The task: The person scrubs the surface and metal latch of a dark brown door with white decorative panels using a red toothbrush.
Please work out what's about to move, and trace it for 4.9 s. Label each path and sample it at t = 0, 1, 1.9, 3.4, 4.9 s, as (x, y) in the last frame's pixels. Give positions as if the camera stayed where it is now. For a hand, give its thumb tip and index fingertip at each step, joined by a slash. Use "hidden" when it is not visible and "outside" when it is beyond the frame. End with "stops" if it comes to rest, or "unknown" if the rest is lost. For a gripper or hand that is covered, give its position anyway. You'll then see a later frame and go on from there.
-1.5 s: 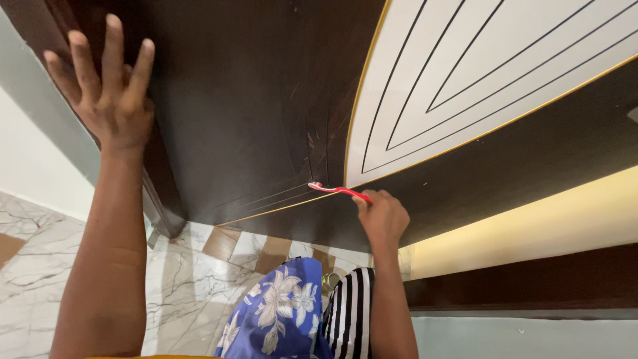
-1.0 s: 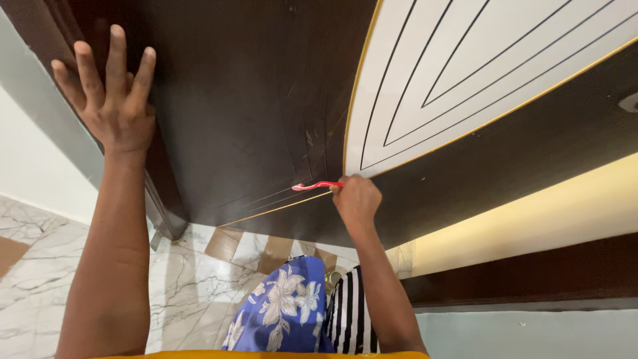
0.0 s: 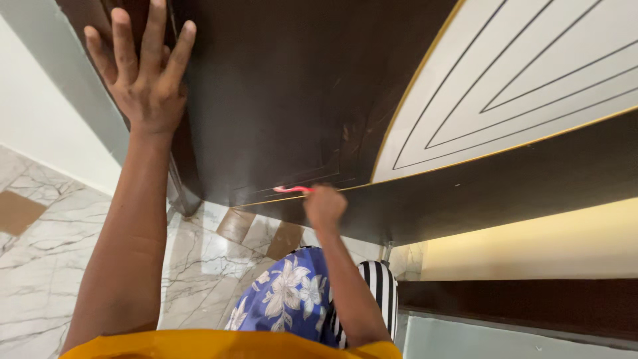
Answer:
red toothbrush: (297, 189) (280, 196) (272, 199) (264, 198) (372, 185)
right hand: (309, 191)/(318, 193) (284, 199)/(294, 209) (281, 204)/(287, 205) (272, 198)/(283, 203) (382, 190)/(391, 189)

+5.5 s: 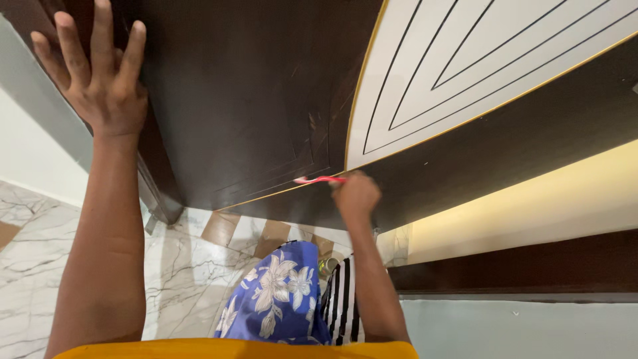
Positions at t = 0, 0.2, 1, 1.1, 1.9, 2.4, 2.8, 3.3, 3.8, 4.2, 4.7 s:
red toothbrush: (324, 179) (335, 178) (292, 196) (282, 200) (276, 202) (266, 202) (267, 197) (280, 193) (322, 183) (354, 173) (365, 149)
left hand: (118, 48)/(140, 16) (111, 44)/(140, 17) (128, 45)/(153, 23) (130, 46)/(155, 22) (125, 46)/(156, 21) (126, 44)/(157, 19) (127, 44)/(154, 18) (124, 40)/(152, 16) (119, 35)/(147, 13) (121, 33)/(144, 10) (121, 26)/(147, 4)
right hand: (340, 182)/(356, 182) (342, 183)/(352, 183) (295, 199)/(310, 204) (288, 203)/(302, 206) (282, 206)/(295, 209) (276, 202)/(289, 206) (278, 199)/(291, 203) (293, 195)/(307, 199) (336, 187)/(353, 188) (368, 178)/(382, 176) (377, 165)/(384, 163)

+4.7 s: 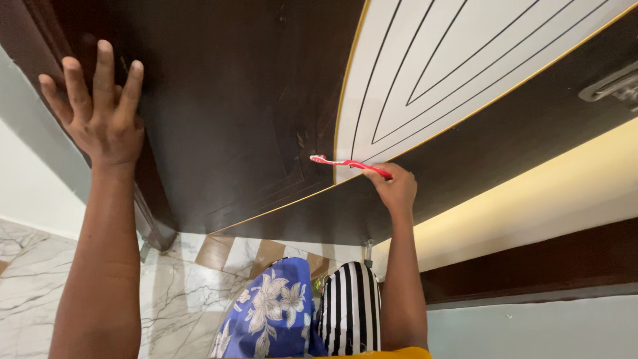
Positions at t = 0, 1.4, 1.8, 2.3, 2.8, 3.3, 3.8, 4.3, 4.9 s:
red toothbrush: (352, 164) (296, 108) (202, 151) (222, 206) (367, 174) (413, 140) (348, 150) (330, 162) (322, 121)
left hand: (115, 78)/(136, 56) (109, 92)/(137, 67) (114, 95)/(133, 76) (109, 116)/(121, 91) (93, 115)/(114, 82) (110, 132)/(114, 93) (315, 133)/(326, 105) (305, 159)/(316, 129) (293, 185)/(301, 156)
right hand: (365, 177)/(372, 175) (301, 146)/(314, 161) (221, 177)/(234, 177) (242, 212)/(254, 215) (362, 196)/(362, 205) (387, 168)/(385, 169) (352, 178)/(353, 181) (332, 177)/(332, 175) (332, 159)/(326, 170)

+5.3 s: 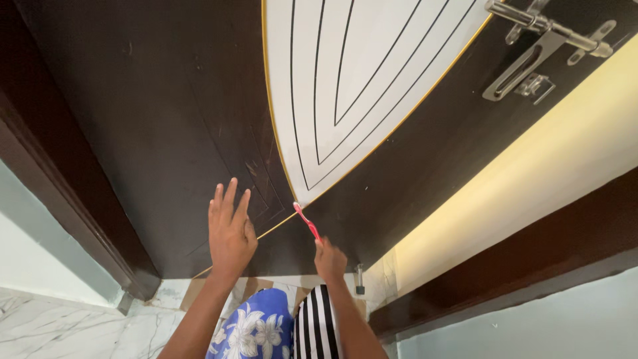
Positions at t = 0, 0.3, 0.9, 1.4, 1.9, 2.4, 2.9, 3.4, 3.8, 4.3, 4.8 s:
red toothbrush: (308, 223) (308, 223) (327, 209) (297, 178) (288, 102) (296, 59) (291, 120) (308, 207) (318, 189) (317, 175) (334, 156)
left hand: (244, 220)/(247, 192) (247, 222)/(251, 196) (249, 230)/(254, 206) (252, 233)/(260, 206) (251, 237)/(261, 211) (251, 240)/(260, 213) (253, 241)/(263, 214) (255, 239)/(266, 213) (255, 243)/(266, 216) stops
right hand: (315, 236)/(319, 236) (321, 236)/(325, 238) (337, 223)/(339, 226) (304, 204)/(308, 206) (292, 152)/(292, 159) (295, 126)/(296, 139) (294, 167)/(296, 176) (313, 225)/(316, 228) (316, 208)/(311, 216) (311, 195)/(304, 202) (320, 178)/(313, 187)

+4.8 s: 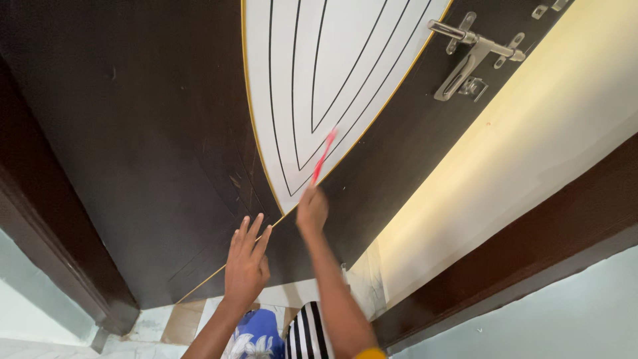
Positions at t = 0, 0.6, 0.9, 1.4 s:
red toothbrush: (322, 161) (310, 149) (329, 148) (344, 156)
right hand: (311, 182)/(305, 192) (306, 181)/(304, 185) (316, 183)/(309, 191) (327, 184)/(321, 187)

